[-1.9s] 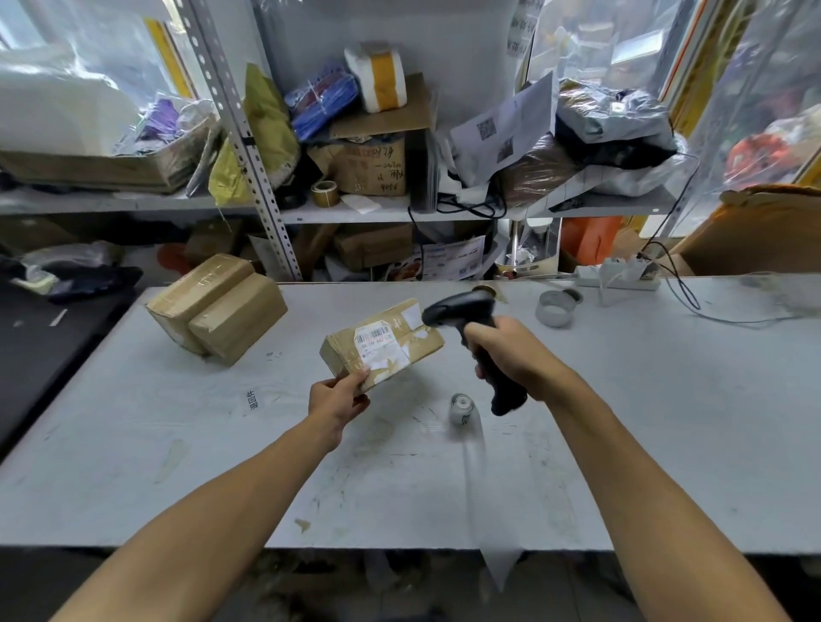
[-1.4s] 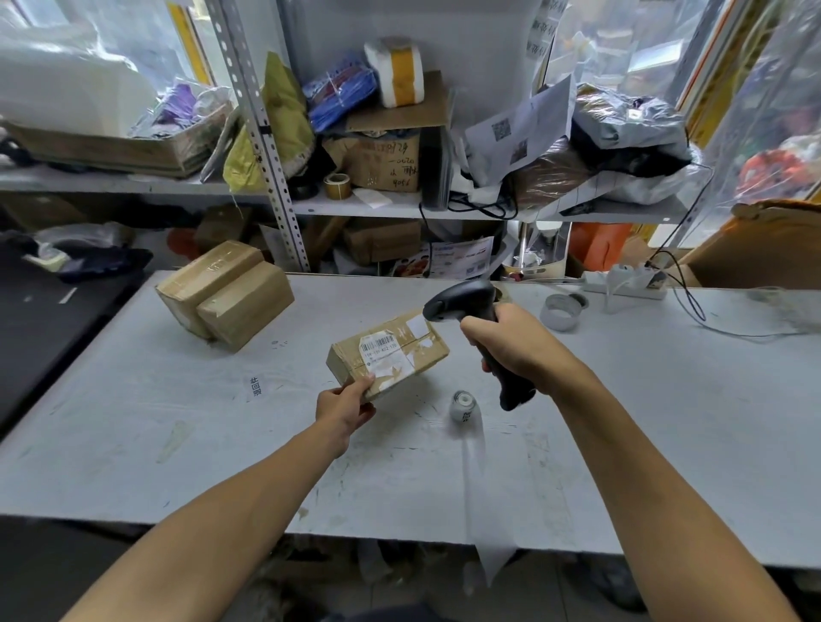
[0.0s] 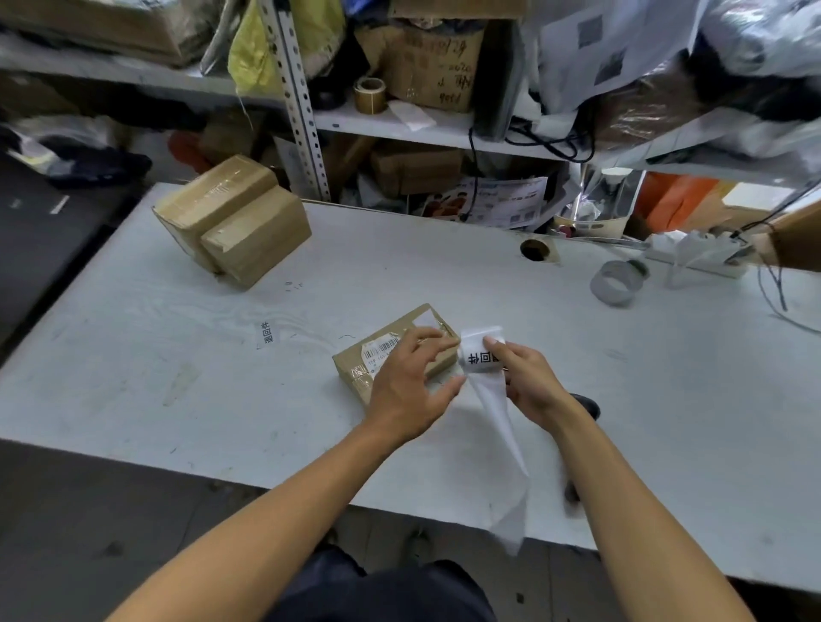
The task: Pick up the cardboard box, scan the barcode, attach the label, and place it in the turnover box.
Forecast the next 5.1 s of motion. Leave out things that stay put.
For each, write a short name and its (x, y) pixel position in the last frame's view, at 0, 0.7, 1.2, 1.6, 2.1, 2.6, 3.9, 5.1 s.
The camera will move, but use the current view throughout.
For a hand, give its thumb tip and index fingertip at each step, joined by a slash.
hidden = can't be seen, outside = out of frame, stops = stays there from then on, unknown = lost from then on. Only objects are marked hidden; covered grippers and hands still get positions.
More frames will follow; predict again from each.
small flat taped cardboard box: (389, 351) (389, 351) (389, 351) (389, 351) (389, 351) (356, 329) outside outside
white label roll with trailing backing strip: (481, 351) (481, 338) (488, 374) (488, 405) stops
white sticker label with black characters: (482, 355) (480, 332) (432, 321) (439, 362) (415, 381) (382, 371) outside outside
left hand: (462, 376)/(456, 343) (477, 343)/(481, 348) (415, 316)/(423, 337) (426, 356)/(392, 377) (407, 373)/(393, 366) (377, 395)/(354, 334) outside outside
right hand: (486, 339)/(472, 351) (476, 336)/(476, 344) (484, 381)/(499, 377) (482, 366)/(486, 346) (417, 376)/(406, 355) (390, 373)/(400, 361) outside outside

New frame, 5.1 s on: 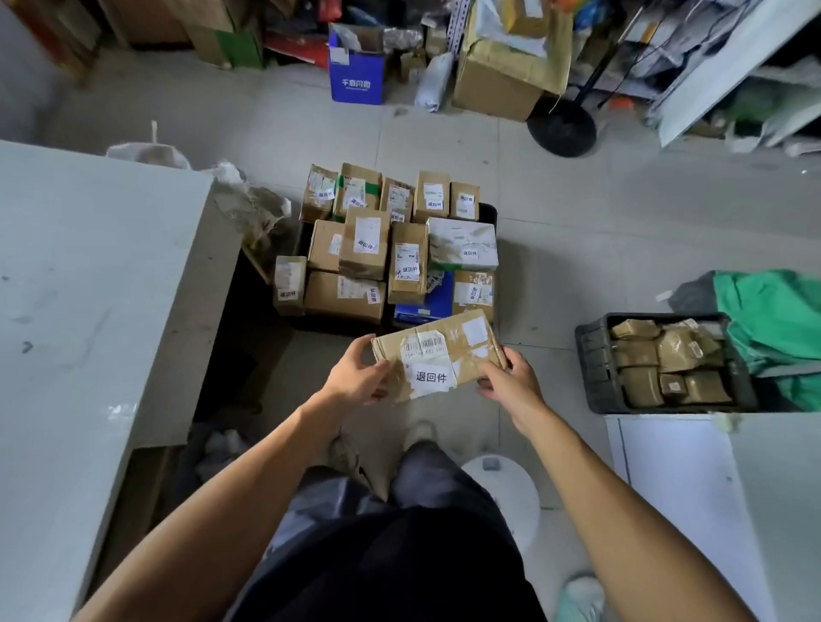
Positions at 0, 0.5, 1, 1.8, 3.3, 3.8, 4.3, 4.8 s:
small flat taped cardboard box: (439, 355) (461, 280) (441, 288) (438, 285) hidden hidden hidden hidden
white sticker label with black characters: (431, 377) (471, 287) (452, 287) (444, 282) hidden hidden hidden hidden
left hand: (391, 359)/(373, 339) (438, 306)/(427, 308) (436, 308)/(421, 316) (354, 295)/(355, 292) unknown
right hand: (476, 362)/(482, 357) (480, 270)/(484, 255) (456, 278)/(457, 263) (391, 278)/(392, 276) unknown

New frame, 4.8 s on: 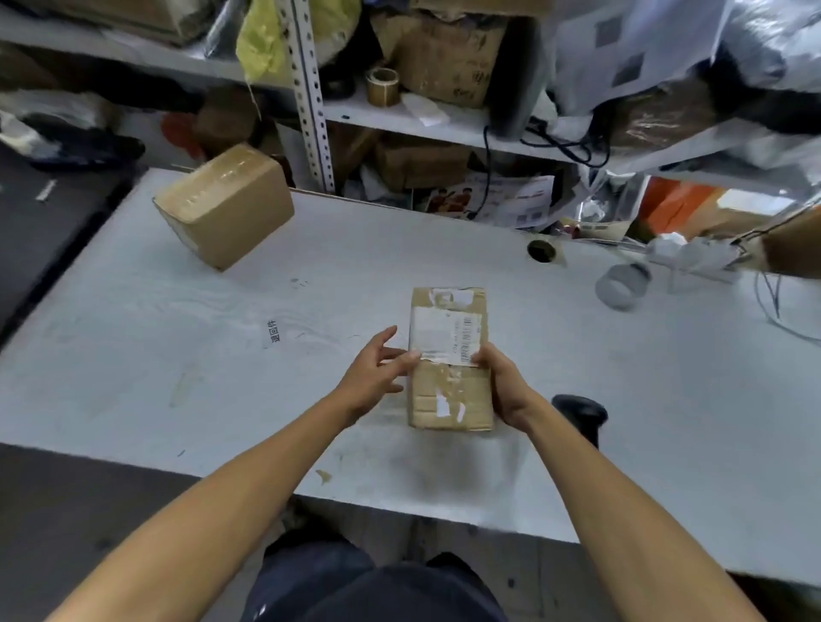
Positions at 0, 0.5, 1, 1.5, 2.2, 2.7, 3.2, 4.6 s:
cardboard box with torn sticker patches: (449, 358) (472, 364) (434, 355) (411, 353) (398, 373) stops
black handheld barcode scanner: (582, 422) (581, 438) (561, 373) (508, 348) (577, 431) (572, 420) (580, 432) (580, 432)
white label roll with trailing backing strip: (506, 413) (506, 413) (506, 413) (506, 413) (506, 413) (506, 407) (506, 409) (491, 406)
left hand: (419, 350)/(396, 328) (438, 380)/(438, 376) (421, 392)/(414, 375) (405, 385)/(394, 373) (404, 429)/(387, 447) (512, 412)/(505, 392) (495, 430)/(508, 404) (473, 390)/(481, 391)
right hand: (470, 357)/(448, 349) (573, 416)/(609, 415) (558, 362)/(551, 381) (499, 336)/(494, 364) (570, 421)/(580, 447) (574, 414)/(588, 394) (514, 402)/(501, 395) (502, 412)/(496, 400)

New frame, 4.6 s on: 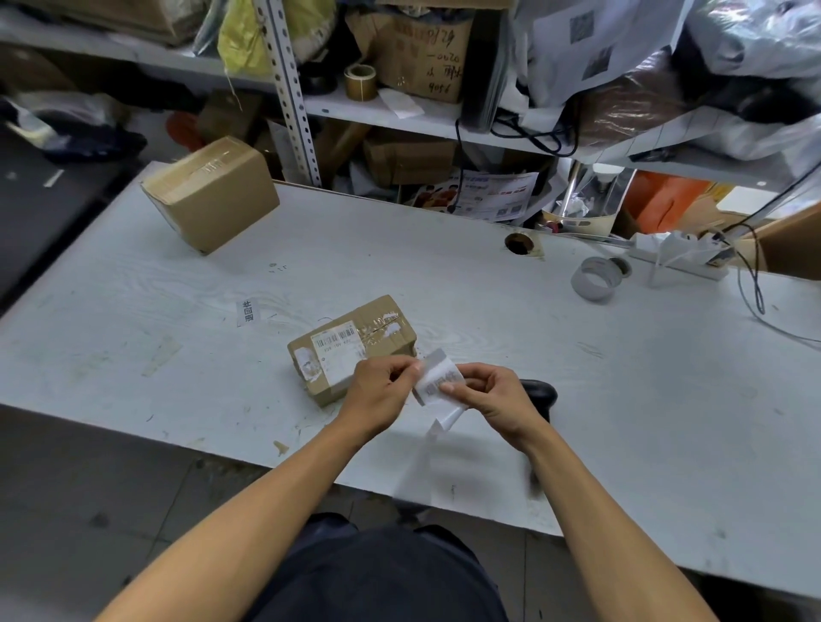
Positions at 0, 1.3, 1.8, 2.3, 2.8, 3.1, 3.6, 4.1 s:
cardboard box with torn sticker patches: (351, 346) (351, 340) (352, 334) (507, 388) outside outside outside outside
white label roll with trailing backing strip: (439, 382) (430, 397) stops
white sticker label with black characters: (436, 376) (342, 365) (342, 355) (487, 404) outside outside outside outside
left hand: (417, 363)/(427, 366) (330, 387)/(303, 335) (308, 396)/(296, 324) (434, 444)/(444, 351) outside outside outside outside
right hand: (442, 385)/(441, 375) (348, 359)/(344, 362) (339, 352)/(350, 356) (492, 407)/(564, 413) outside outside outside outside

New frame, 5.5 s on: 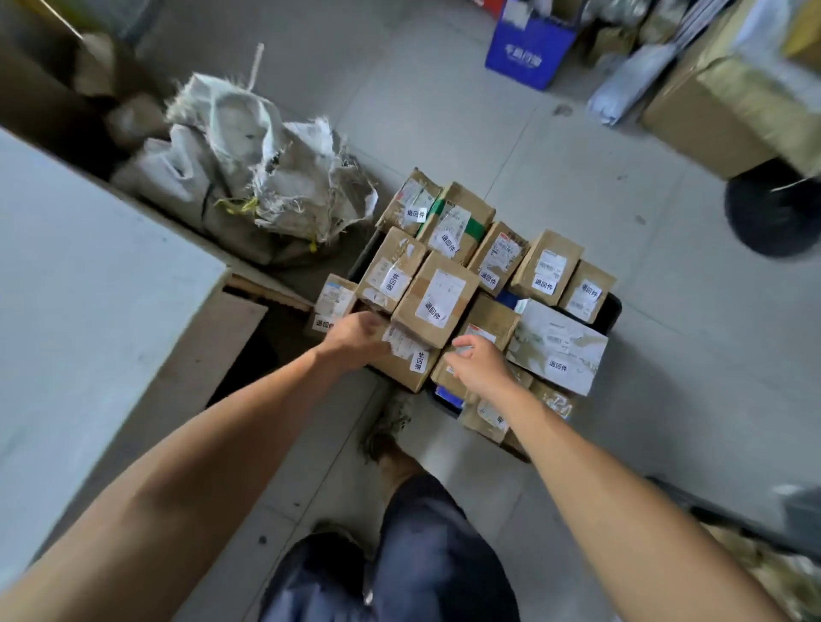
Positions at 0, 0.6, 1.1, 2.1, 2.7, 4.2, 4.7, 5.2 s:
left hand: (387, 350)/(380, 333) outside outside outside outside unknown
right hand: (449, 355)/(451, 346) outside outside outside outside unknown

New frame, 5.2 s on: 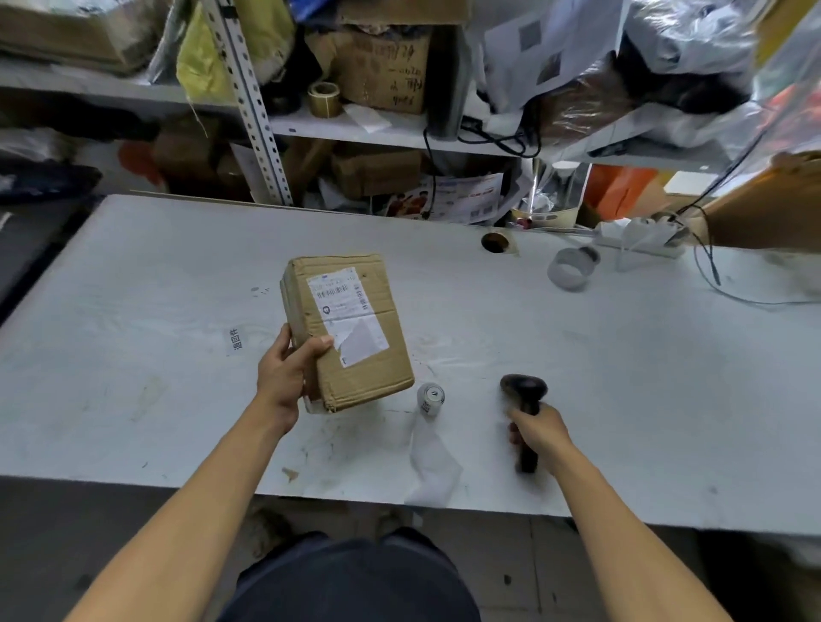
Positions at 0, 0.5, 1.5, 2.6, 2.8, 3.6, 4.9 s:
larger brown cardboard box: (346, 332) (337, 344) (331, 355) (296, 358) stops
black handheld barcode scanner: (526, 417) (462, 320) (459, 318) (505, 401) stops
white label roll with trailing backing strip: (431, 399) (431, 399) (431, 399) (431, 399) (427, 398) (398, 289) (411, 211)
left hand: (331, 342)/(320, 318) (323, 347)/(304, 328) (314, 353)/(303, 343) (301, 378)/(262, 351) (365, 389)/(351, 357) (405, 303)/(395, 264) (387, 200)/(401, 200)
right hand: (511, 415)/(515, 419) (434, 307)/(433, 324) (433, 304)/(434, 323) (428, 414)/(441, 376) (419, 400)/(422, 385) (415, 292)/(400, 279) (410, 208)/(416, 195)

